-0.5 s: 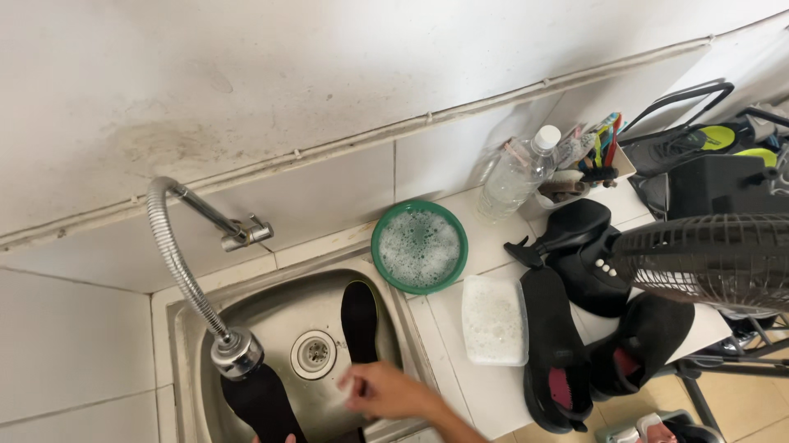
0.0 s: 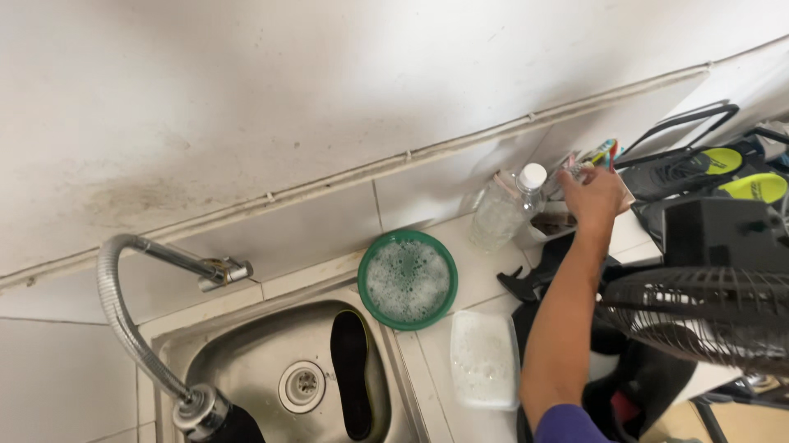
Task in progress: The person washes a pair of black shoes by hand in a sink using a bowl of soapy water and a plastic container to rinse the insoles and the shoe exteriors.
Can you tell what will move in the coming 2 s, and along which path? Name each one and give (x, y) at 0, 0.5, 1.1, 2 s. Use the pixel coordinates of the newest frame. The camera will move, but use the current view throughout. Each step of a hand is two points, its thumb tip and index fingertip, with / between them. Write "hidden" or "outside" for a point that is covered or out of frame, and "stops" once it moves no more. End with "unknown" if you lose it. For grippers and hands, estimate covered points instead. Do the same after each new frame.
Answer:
black insole: hidden outside (262, 440) (267, 442)
light blue scrub brush: (577, 172) (625, 177) (441, 300) (396, 338)
right hand: (560, 171)/(581, 173) (625, 154)/(610, 150) (406, 288)/(394, 268) (242, 265)/(225, 257)

